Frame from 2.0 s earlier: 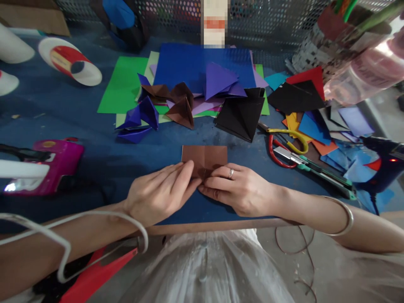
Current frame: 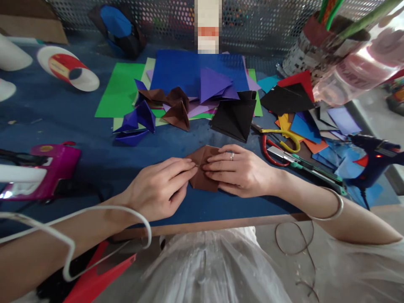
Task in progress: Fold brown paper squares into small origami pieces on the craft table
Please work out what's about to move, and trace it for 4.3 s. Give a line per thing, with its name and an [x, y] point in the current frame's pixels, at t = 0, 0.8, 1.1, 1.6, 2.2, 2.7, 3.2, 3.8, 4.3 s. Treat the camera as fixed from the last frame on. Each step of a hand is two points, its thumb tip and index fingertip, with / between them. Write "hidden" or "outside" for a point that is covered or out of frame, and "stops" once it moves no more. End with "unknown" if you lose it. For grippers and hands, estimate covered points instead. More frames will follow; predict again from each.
left hand: [186, 179]/[200, 170] [190, 195]/[196, 191] [191, 197]/[195, 193] [193, 195]/[199, 187] [196, 197]/[203, 185] stops
right hand: [215, 184]/[207, 178] [203, 171]/[212, 173] [200, 169]/[211, 172] [202, 169]/[211, 171] [204, 168]/[213, 171] [208, 168]/[209, 160] [217, 166]/[212, 161] [204, 174]/[205, 159] [214, 172]/[207, 156]

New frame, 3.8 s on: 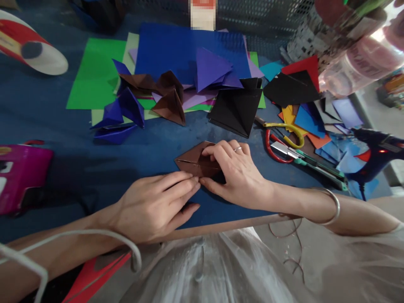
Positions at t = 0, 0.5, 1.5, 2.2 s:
left hand: [197, 200]/[202, 187] [196, 199]/[202, 185] [193, 201]/[195, 193] [188, 181]/[195, 179]
right hand: [204, 174]/[204, 157] [214, 171]/[206, 154] [227, 157]/[215, 144] [232, 153]/[212, 150]

